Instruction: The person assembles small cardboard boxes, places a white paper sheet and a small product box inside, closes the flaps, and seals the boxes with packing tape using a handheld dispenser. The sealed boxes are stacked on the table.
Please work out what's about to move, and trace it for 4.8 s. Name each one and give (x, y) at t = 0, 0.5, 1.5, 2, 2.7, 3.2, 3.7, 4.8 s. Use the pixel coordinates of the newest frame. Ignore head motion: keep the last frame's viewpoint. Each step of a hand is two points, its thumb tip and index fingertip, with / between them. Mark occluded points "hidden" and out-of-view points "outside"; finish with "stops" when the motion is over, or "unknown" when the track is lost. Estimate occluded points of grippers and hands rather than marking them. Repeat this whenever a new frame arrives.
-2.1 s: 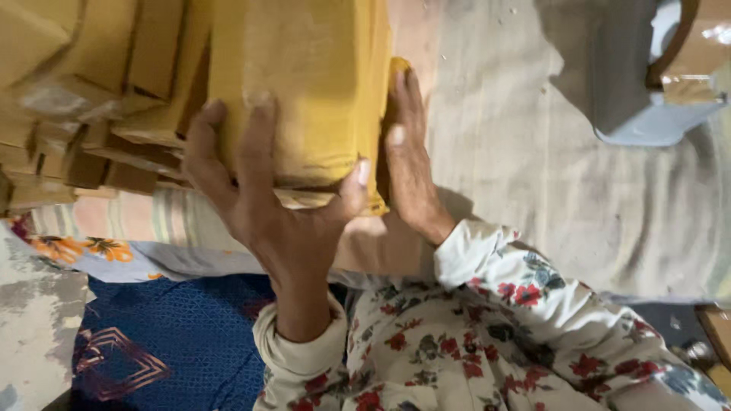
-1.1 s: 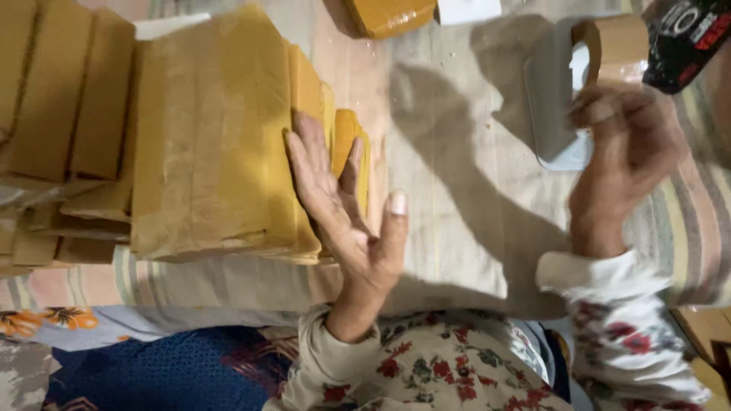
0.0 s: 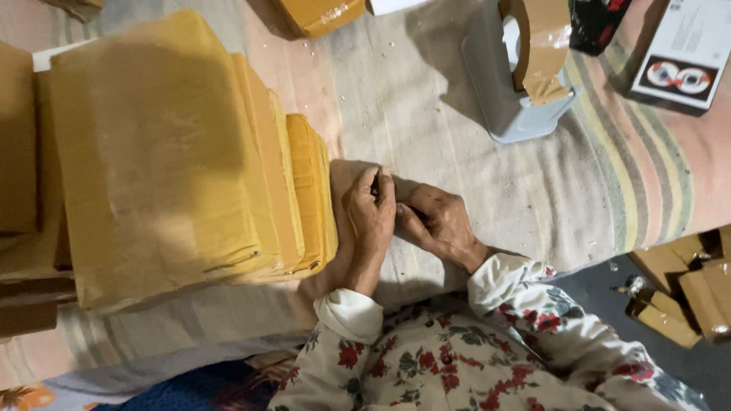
small brown cardboard box: hidden hidden hidden hidden hidden (376, 60) (414, 100) (388, 108)
left hand: (387, 173)/(387, 172) (396, 167)/(386, 179) (366, 110)/(372, 124) (379, 99)/(383, 116) (368, 87)/(375, 102) (317, 92)/(337, 73) (336, 90)/(341, 75) (334, 106)/(339, 94)
right hand: (400, 210)/(403, 203) (386, 196)/(386, 196) (383, 185)/(385, 160) (434, 100)/(430, 95) outside (408, 140)/(407, 133) (387, 170)/(389, 108) unknown

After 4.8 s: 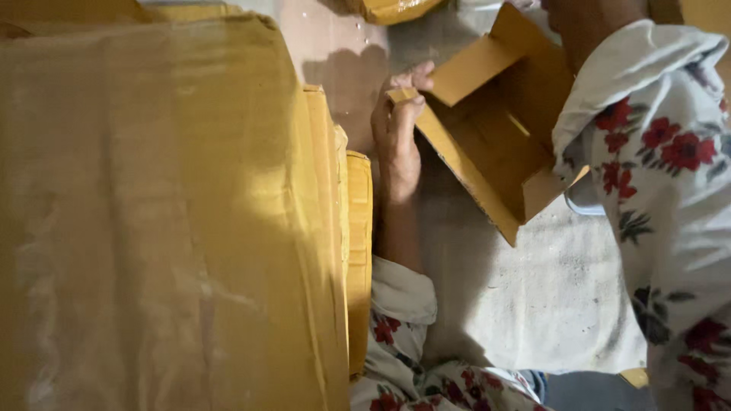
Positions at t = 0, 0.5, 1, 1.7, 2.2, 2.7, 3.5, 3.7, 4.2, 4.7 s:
small brown cardboard box: (493, 131) (492, 131) (528, 129) (518, 148) (521, 129) (501, 130) (520, 129) (532, 134) (530, 119) (525, 119)
white foam sheet: hidden hidden hidden (542, 118) (628, 163) (514, 135) (530, 128) (528, 145) (491, 112) (552, 129)
left hand: (412, 109)/(422, 91) (423, 120)/(430, 123) (439, 120)/(438, 89) (425, 101)/(417, 93) (419, 115)/(425, 102) (412, 115)/(399, 75) (450, 126)/(462, 120) (449, 129)/(463, 114) (427, 120)/(429, 67) (432, 118)/(441, 63)

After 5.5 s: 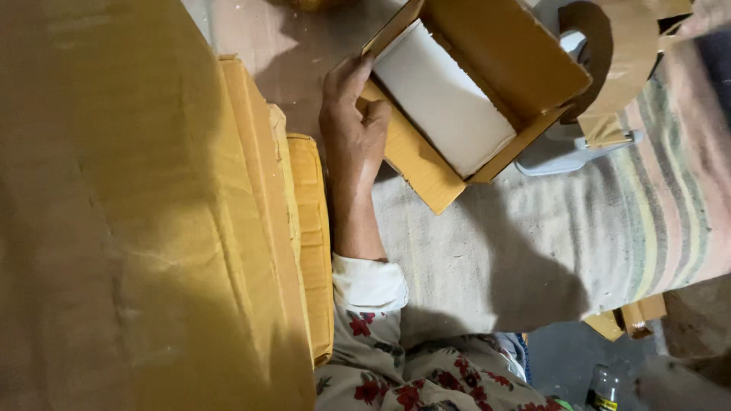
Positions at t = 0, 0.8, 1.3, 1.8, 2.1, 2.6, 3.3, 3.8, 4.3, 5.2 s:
small brown cardboard box: (463, 97) (481, 99) (487, 88) (464, 95) (466, 96) (503, 166) (478, 172) (490, 190) (470, 188) (481, 151)
black and white smartwatch box: (641, 102) (641, 102) (429, 141) (428, 103) (441, 98) (495, 173) (495, 173) hidden hidden hidden
left hand: (373, 102)/(367, 53) (372, 99)/(368, 67) (383, 105)/(376, 61) (378, 101)/(373, 58) (378, 100)/(375, 59) (460, 163)/(438, 138) (515, 219)/(451, 146) (461, 162)/(447, 95) (481, 216)/(477, 184) (581, 187)/(525, 102)
right hand: (661, 159)/(699, 129) (494, 226)/(522, 194) (456, 207)/(448, 184) (495, 179)/(478, 147) (488, 183)/(484, 147) (553, 248)/(537, 236) (529, 163)/(606, 119) (541, 266)/(554, 224) (519, 290)/(537, 259) (728, 199)/outside

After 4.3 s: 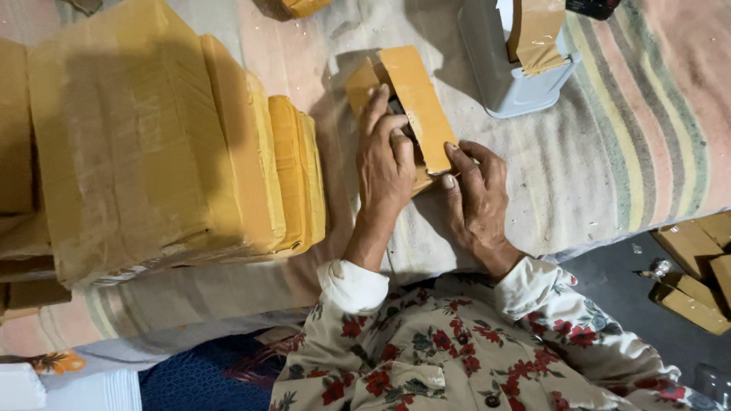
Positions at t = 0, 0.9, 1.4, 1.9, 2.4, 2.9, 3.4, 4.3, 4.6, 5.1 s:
small brown cardboard box: (405, 114) (412, 90) (410, 81) stops
grey tape dispenser with brown tape roll: (520, 51) (520, 51) (513, 25) (513, 31) (520, 21) (512, 11) (511, 17) (516, 43) stops
strip of brown packing tape: hidden hidden hidden (524, 40) (533, 58) (532, 63) (542, 80) (533, 90) (535, 77) (535, 73)
left hand: (405, 124)/(403, 106) (473, 86)/(426, 43) (496, 7)/(473, 33) (513, 22)/(494, 33) (519, 18)/(523, 10) (526, 39)/(529, 23) (529, 45)/(522, 36) (524, 70)/(493, 101) (546, 67)/(517, 90) (532, 59)/(529, 80)
right hand: (448, 174)/(451, 145) (580, 61)/(594, 45) (530, 38)/(554, 6) (539, 42)/outside (545, 80)/(567, 59) (551, 83)/(559, 69) (563, 103)/(579, 65) (536, 114)/(542, 113) (539, 110)/(542, 107) (537, 102)/(539, 111)

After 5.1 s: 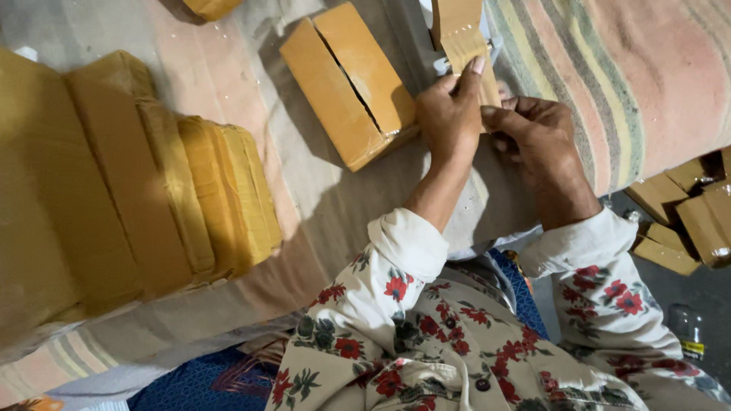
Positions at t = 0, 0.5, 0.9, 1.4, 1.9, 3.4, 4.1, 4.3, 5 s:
small brown cardboard box: (348, 86) (348, 86) (348, 86) (361, 111) (361, 115) (356, 109) (377, 171) (384, 163) (382, 169)
strip of brown packing tape: (482, 86) (501, 169) (358, 160) (351, 130) (353, 136) (371, 194) stops
left hand: (479, 61)/(480, 81) (498, 137)/(496, 127) (351, 93)/(354, 84) (351, 83)/(345, 77) (347, 77)/(291, 49) (295, 76)/(292, 60) (334, 163)/(304, 140) (350, 129)/(340, 120) (344, 141)/(322, 145)
right hand: (490, 111)/(493, 120) (502, 167)/(498, 163) (390, 148)/(402, 120) (375, 119)/(390, 119) (386, 137)/(402, 119) (358, 242)/(345, 154) (383, 163)/(388, 117) (367, 169)/(366, 122) (376, 124)/(395, 111)

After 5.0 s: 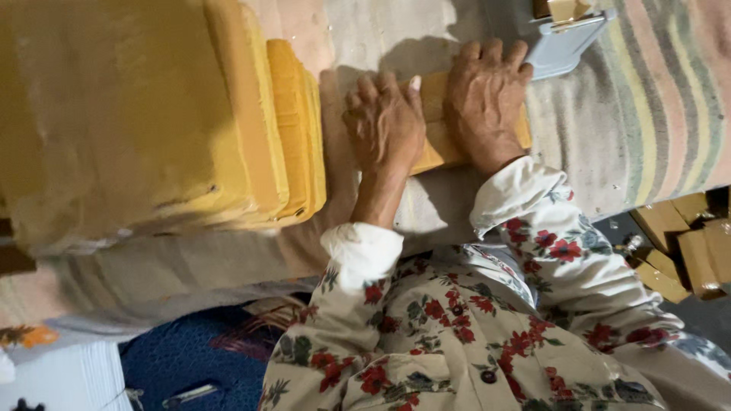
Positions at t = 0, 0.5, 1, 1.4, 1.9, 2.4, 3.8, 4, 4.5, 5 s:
small brown cardboard box: (445, 120) (449, 127) (445, 121) (450, 123) (461, 97) (442, 109) (441, 128) (461, 80) (435, 78) (424, 101)
left hand: (419, 80)/(391, 83) (434, 99)/(395, 69) (456, 175)/(415, 103) (411, 148)/(367, 110) (393, 130)/(393, 133) (402, 106)/(389, 68) (452, 155)/(405, 91) (451, 139)/(408, 89) (385, 99)/(345, 84) (408, 79)/(374, 62)
right hand: (451, 70)/(473, 60) (455, 90)/(482, 67) (460, 126)/(499, 75) (508, 114)/(543, 77) (545, 147)/(543, 87) (409, 107)/(408, 61) (471, 77)/(501, 74) (474, 79)/(493, 64) (438, 58)/(467, 29) (445, 66)/(458, 50)

